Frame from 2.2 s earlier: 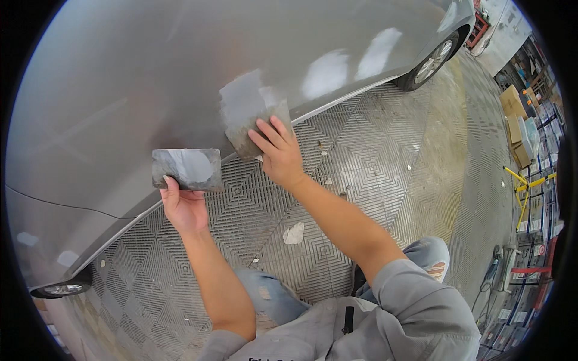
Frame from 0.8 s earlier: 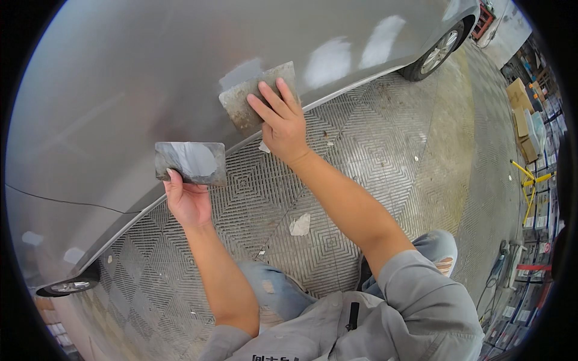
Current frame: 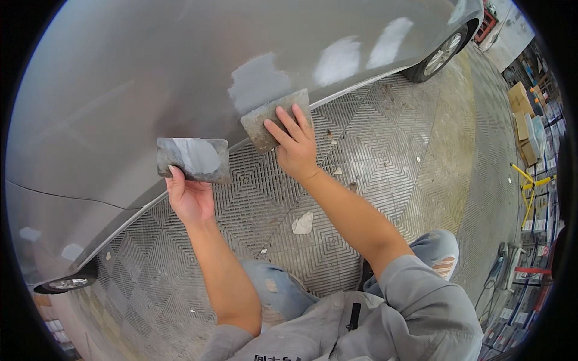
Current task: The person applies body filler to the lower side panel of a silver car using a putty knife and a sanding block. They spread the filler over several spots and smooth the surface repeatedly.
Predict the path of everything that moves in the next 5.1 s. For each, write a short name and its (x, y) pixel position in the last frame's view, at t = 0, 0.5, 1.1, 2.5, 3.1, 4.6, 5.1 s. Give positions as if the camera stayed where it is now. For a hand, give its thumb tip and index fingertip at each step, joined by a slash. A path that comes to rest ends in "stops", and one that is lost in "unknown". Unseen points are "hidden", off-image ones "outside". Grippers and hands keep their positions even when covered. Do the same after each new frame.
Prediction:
metal scraper plate loaded with gray filler: (193, 159) (196, 157) (195, 157) (263, 146) (282, 154) (207, 168) (243, 146)
stained rectangular metal putty spreader: (276, 120) (281, 125) (275, 126) (305, 132) (328, 160) (287, 124) (292, 133)
left hand: (170, 170)/(172, 152) (173, 167)/(175, 150) (171, 169)/(173, 153) (248, 145)/(251, 136) (266, 156)/(268, 149) (187, 173)/(189, 162) (221, 150)/(222, 138)
right hand: (281, 133)/(266, 119) (286, 138)/(270, 124) (282, 144)/(268, 131) (317, 147)/(309, 137) (333, 148)/(323, 155) (302, 129)/(288, 117) (307, 139)/(296, 130)

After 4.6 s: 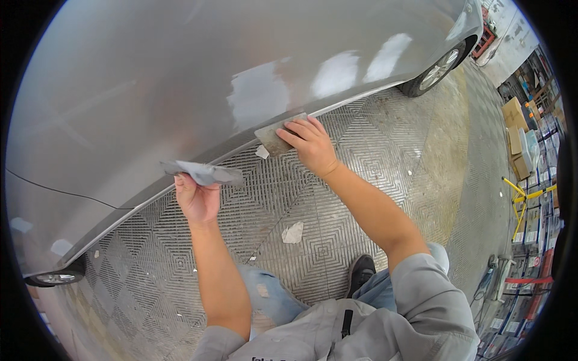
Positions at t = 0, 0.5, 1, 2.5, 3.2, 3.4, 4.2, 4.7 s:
metal scraper plate loaded with gray filler: (202, 172) (239, 153) (164, 176) (192, 164) (235, 153) (288, 153) (283, 144) (266, 149)
stained rectangular metal putty spreader: (283, 134) (288, 143) (255, 88) (263, 95) (316, 126) (341, 117) (319, 158) (352, 82)
left hand: (182, 176)/(184, 165) (216, 156)/(219, 144) (152, 187)/(150, 169) (172, 172)/(173, 153) (213, 158)/(216, 145) (267, 149)/(271, 141) (272, 147)/(277, 141) (240, 153)/(244, 142)
right hand: (297, 139)/(284, 127) (302, 150)/(292, 140) (263, 100)/(239, 87) (280, 110)/(253, 94) (318, 135)/(311, 125) (346, 126)/(338, 119) (343, 168)/(318, 162) (359, 93)/(352, 79)

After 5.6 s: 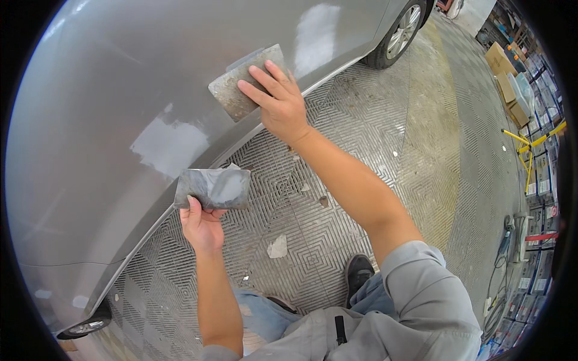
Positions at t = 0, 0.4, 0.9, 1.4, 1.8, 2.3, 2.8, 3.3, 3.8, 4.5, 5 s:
metal scraper plate loaded with gray filler: (213, 188) (216, 190) (217, 190) (218, 191) (218, 190) (221, 190) (221, 191) (220, 190) (217, 190) (244, 179) (237, 178)
stained rectangular metal putty spreader: (248, 82) (268, 114) (268, 118) (264, 123) (260, 81) (259, 79) (265, 84) (270, 101) (260, 110) (297, 126) (317, 123)
left hand: (188, 197)/(194, 183) (190, 199)/(196, 185) (191, 198)/(196, 183) (191, 198)/(196, 184) (193, 196)/(198, 182) (196, 195)/(201, 182) (195, 196)/(200, 183) (194, 195)/(199, 182) (191, 197)/(197, 182) (226, 182)/(230, 172) (219, 184)/(222, 173)
right hand: (267, 97)/(248, 88) (278, 122)/(260, 113) (279, 125)/(260, 116) (277, 133)/(259, 126) (277, 99)/(263, 81) (279, 98)/(263, 79) (285, 103)/(270, 86) (288, 116)/(273, 102) (278, 124)/(259, 116) (303, 132)/(300, 134) (322, 133)/(316, 130)

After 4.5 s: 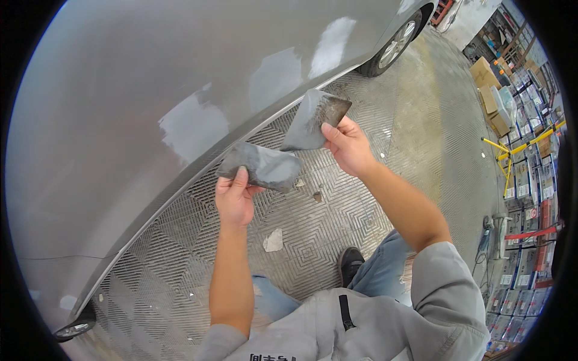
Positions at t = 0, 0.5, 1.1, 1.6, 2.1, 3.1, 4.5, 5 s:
metal scraper plate loaded with gray filler: (260, 167) (255, 165) (243, 166) (275, 187) (260, 178) (224, 206) (216, 196) (253, 182)
stained rectangular metal putty spreader: (315, 120) (333, 119) (331, 156) (327, 142) (312, 75) (290, 105) (262, 106) (285, 137)
left hand: (241, 169)/(245, 160) (237, 170)/(239, 159) (223, 173)/(229, 162) (256, 191)/(260, 179) (241, 180)/(246, 170) (204, 209)/(207, 198) (191, 203)/(194, 191) (233, 186)/(234, 176)
right hand: (321, 126)/(316, 128) (337, 127)/(331, 125) (336, 149)/(325, 142) (338, 134)/(332, 136) (332, 85)/(322, 72) (304, 111)/(292, 102) (273, 117)/(254, 106) (293, 144)/(282, 138)

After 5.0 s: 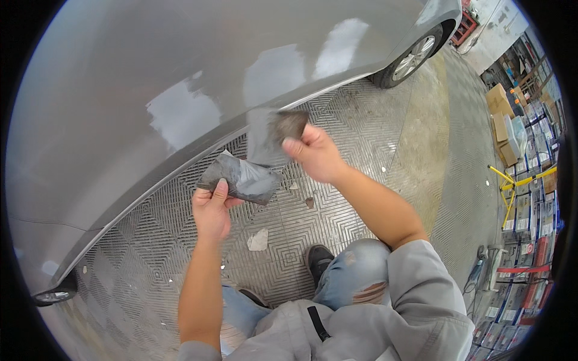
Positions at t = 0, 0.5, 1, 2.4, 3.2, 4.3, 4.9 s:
metal scraper plate loaded with gray filler: (239, 178) (199, 180) (198, 187) (257, 165) (288, 133) (283, 143) (274, 147)
stained rectangular metal putty spreader: (275, 135) (296, 76) (274, 72) (308, 147) (318, 140) (337, 61) (345, 50)
left hand: (218, 179)/(221, 169) (176, 187)/(181, 172) (175, 191)/(180, 178) (237, 163)/(244, 156) (277, 140)/(279, 133) (263, 144)/(266, 135) (254, 149)/(257, 140)
right hand: (283, 144)/(272, 136) (314, 91)/(296, 76) (289, 89)/(267, 74) (319, 160)/(307, 152) (338, 150)/(318, 145) (341, 75)/(334, 57) (347, 68)/(344, 48)

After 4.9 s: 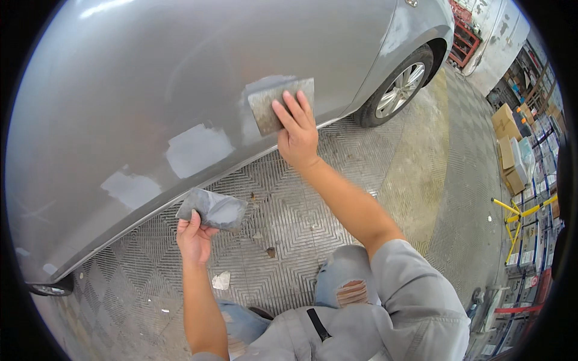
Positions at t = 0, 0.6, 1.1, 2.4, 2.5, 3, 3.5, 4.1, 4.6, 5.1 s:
metal scraper plate loaded with gray filler: (213, 209) (223, 216) (223, 218) (223, 223) (223, 224) (224, 224) (228, 211) (243, 186) (222, 184) (215, 204)
stained rectangular metal putty spreader: (282, 106) (268, 102) (278, 102) (267, 138) (269, 146) (270, 152) (279, 153) (294, 170) (276, 173) (286, 134)
left hand: (194, 211)/(198, 203) (209, 213)/(214, 208) (208, 214)/(213, 210) (207, 220)/(212, 215) (207, 221)/(213, 216) (208, 223)/(212, 217) (213, 211)/(217, 204) (226, 190)/(228, 184) (216, 194)/(218, 189) (203, 210)/(205, 206)
right hand: (287, 125)/(276, 106) (272, 124)/(261, 108) (282, 124)/(272, 107) (271, 151)/(260, 137) (273, 160)/(262, 146) (274, 164)/(263, 151) (286, 164)/(277, 150) (304, 174)/(294, 169) (294, 181)/(275, 175) (294, 147)/(284, 132)

